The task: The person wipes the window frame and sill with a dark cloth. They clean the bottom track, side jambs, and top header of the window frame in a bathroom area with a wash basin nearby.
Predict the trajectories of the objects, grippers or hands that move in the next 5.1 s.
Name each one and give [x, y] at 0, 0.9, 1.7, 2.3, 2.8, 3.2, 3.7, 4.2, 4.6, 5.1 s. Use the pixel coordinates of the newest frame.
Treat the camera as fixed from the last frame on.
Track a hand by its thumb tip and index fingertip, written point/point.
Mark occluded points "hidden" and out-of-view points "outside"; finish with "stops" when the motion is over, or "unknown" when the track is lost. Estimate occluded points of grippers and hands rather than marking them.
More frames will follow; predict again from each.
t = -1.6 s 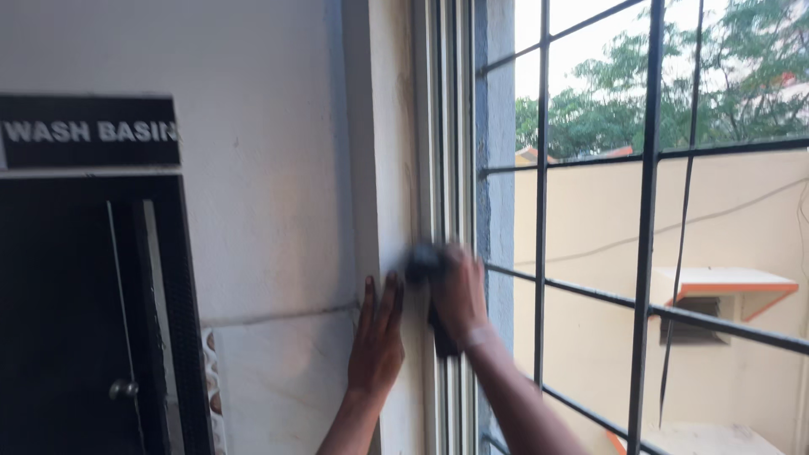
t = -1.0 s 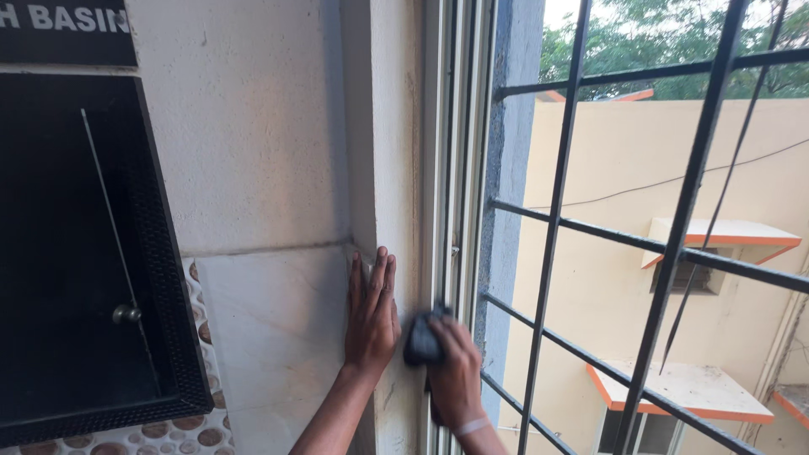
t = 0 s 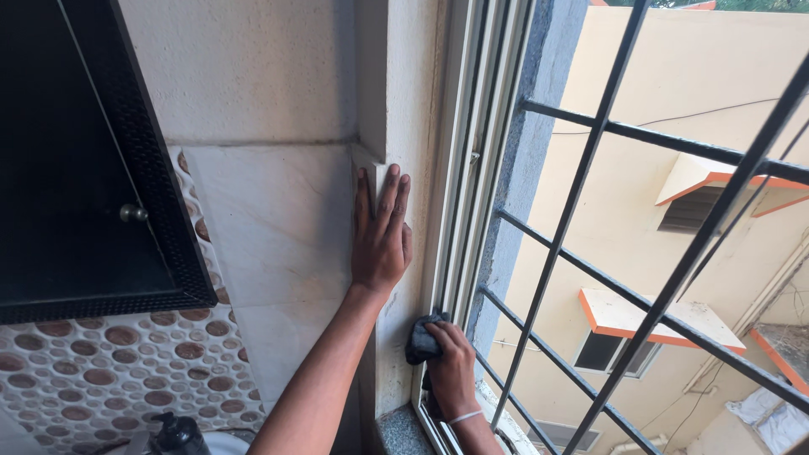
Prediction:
dark cleaning cloth: [423, 343] [434, 394] [448, 274] [455, 200] [442, 302] [450, 190] [423, 358] [426, 353] [449, 151] [455, 142]
left hand: [398, 219]/[405, 176] [402, 231]/[408, 188] [412, 154]/[405, 113] [408, 163]/[406, 117] [405, 168]/[403, 122] [403, 172]/[404, 129] [401, 181]/[402, 139] [404, 180]/[400, 135] [401, 186]/[399, 142] [410, 177]/[399, 126]
right hand: [438, 352]/[429, 323] [442, 387]/[434, 378] [464, 284]/[459, 250] [473, 204]/[467, 177] [458, 303]/[451, 292] [465, 189]/[461, 177] [430, 361]/[432, 344] [438, 357]/[436, 335] [466, 162]/[463, 132] [466, 144]/[465, 125]

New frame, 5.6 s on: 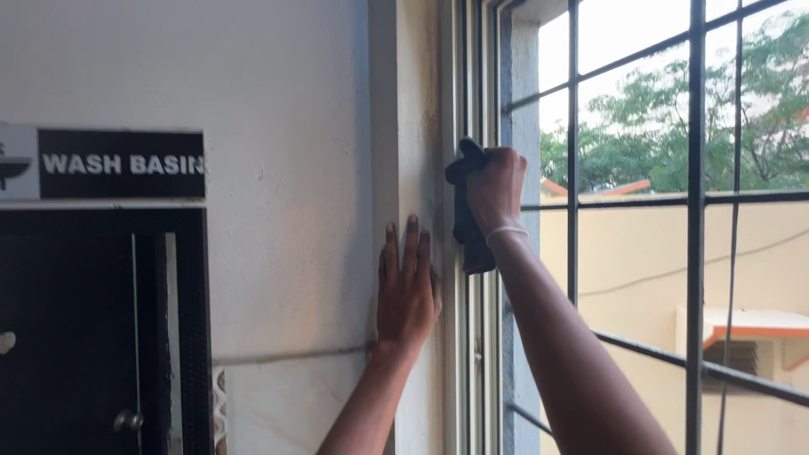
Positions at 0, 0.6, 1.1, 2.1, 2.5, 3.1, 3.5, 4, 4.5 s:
dark cleaning cloth: [463, 177] [467, 255] [469, 116] [455, 88] outside [447, 33] [451, 37] [522, 229] [467, 74]
left hand: [432, 267]/[424, 231] [432, 229]/[424, 195] [440, 138]/[435, 98] [442, 134]/[425, 99] [458, 144]/[428, 103] [456, 147]/[428, 103] [455, 150]/[427, 101] [465, 157]/[432, 114] [458, 164]/[427, 111]
right hand: [473, 158]/[466, 158] [479, 253]/[470, 243] [470, 78]/[469, 86] [446, 74]/[444, 73] outside [451, 17]/[439, 26] [447, 25]/[441, 29] [506, 190]/[510, 189] [468, 55]/[460, 67]

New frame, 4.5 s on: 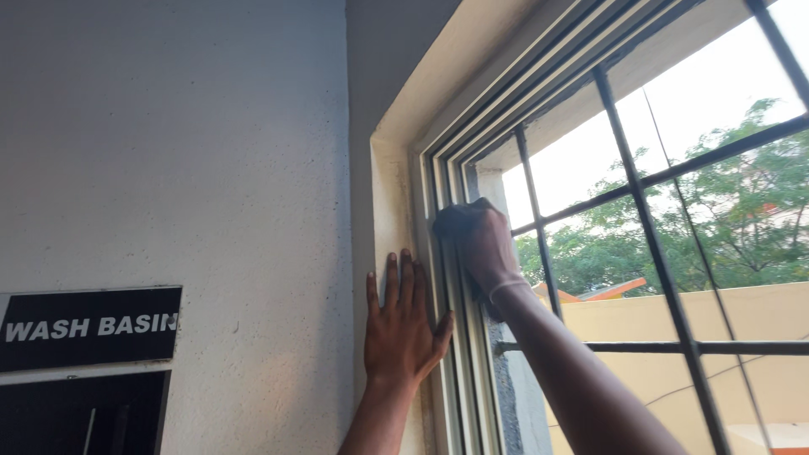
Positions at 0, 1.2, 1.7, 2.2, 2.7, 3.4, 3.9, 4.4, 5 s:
dark cleaning cloth: [453, 227] [438, 193] [450, 301] outside [445, 346] outside outside outside outside
left hand: [452, 311]/[415, 258] [442, 313]/[416, 268] [445, 344]/[419, 294] outside/[423, 396] outside/[425, 425] outside/[439, 434] outside outside outside
right hand: [452, 211]/[445, 221] [426, 180]/[449, 182] [458, 286]/[439, 298] outside/[477, 431] [457, 348]/[455, 341] outside outside outside outside

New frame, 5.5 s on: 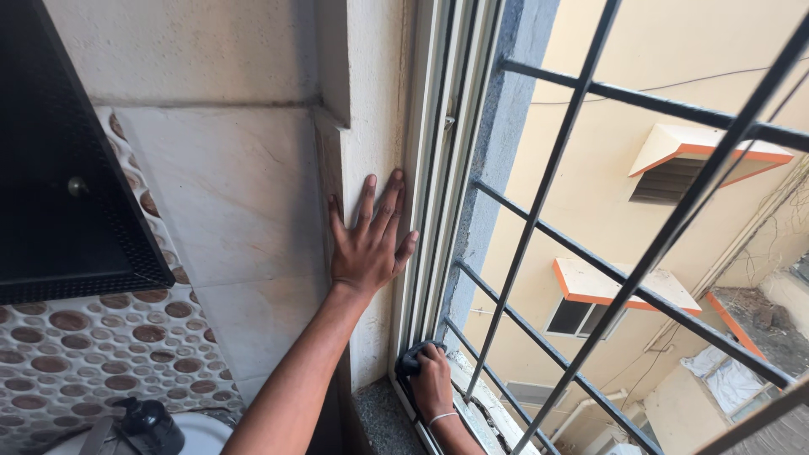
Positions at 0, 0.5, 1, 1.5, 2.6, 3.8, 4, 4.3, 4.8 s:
dark cleaning cloth: [410, 363] [410, 347] [407, 368] [458, 308] [466, 186] [447, 227] [454, 167] [448, 217] [429, 333]
left hand: [414, 229]/[403, 184] [412, 229]/[402, 185] [414, 230]/[402, 187] [413, 223]/[402, 179] [421, 185]/[406, 126] [421, 190]/[404, 133] stops
right hand: [419, 371]/[416, 362] [418, 349]/[416, 337] [416, 367]/[423, 363] [468, 307]/[465, 295] [475, 183]/[474, 165] [453, 231]/[455, 207] [464, 169]/[466, 147] [453, 220]/[460, 193] [433, 337]/[438, 316]

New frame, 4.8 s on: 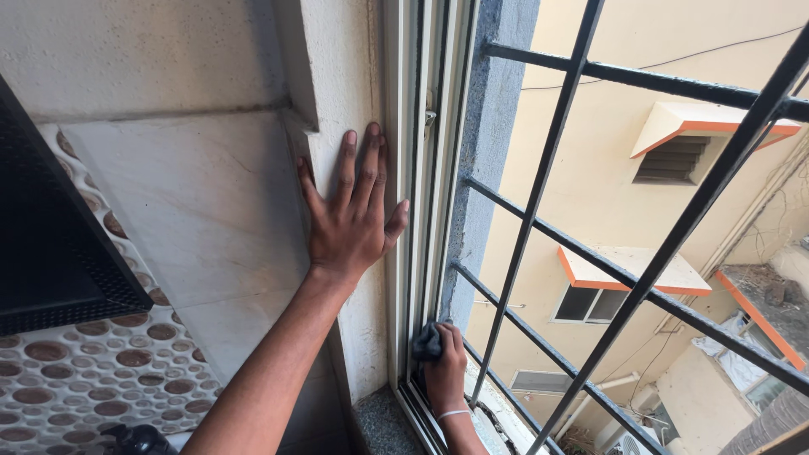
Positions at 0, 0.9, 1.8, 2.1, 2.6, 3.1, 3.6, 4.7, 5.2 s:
dark cleaning cloth: [426, 345] [451, 207] [480, 49] [468, 120] [489, 2] outside outside outside outside
left hand: [403, 197]/[383, 142] [401, 211]/[380, 153] [397, 220]/[376, 159] [395, 222]/[373, 161] outside outside outside unknown
right hand: [430, 349]/[434, 326] [464, 209]/[466, 184] [494, 29]/[486, 33] [476, 112]/[474, 107] outside outside outside unknown

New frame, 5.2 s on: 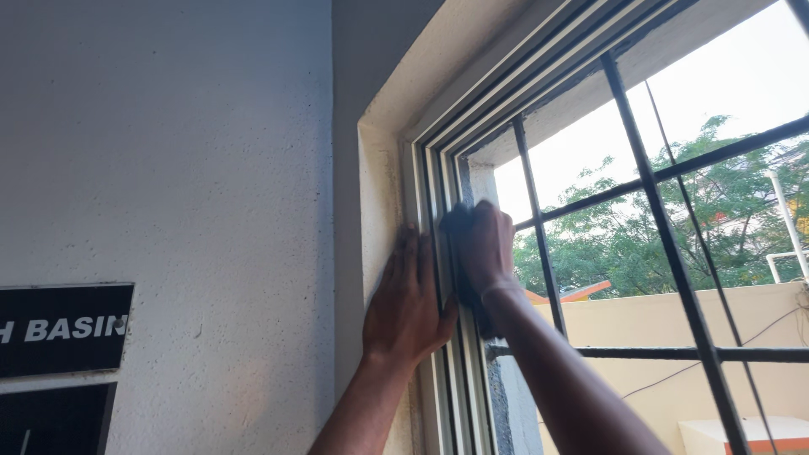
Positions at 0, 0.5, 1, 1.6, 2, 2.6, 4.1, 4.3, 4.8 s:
dark cleaning cloth: [458, 231] [450, 181] [454, 293] [439, 207] [439, 207] [451, 294] outside hidden hidden
left hand: [450, 291]/[417, 232] [452, 294]/[419, 233] [439, 285]/[412, 238] [443, 286]/[406, 235] [432, 284]/[409, 239] [407, 293]/[407, 244] [409, 307]/[407, 258] [411, 321]/[408, 274] [438, 421]/[404, 363]
right hand: [455, 200]/[458, 219] [449, 161]/[458, 169] [455, 275]/[443, 280] [436, 184]/[429, 195] [434, 178]/[430, 190] [444, 275]/[436, 281] outside outside outside

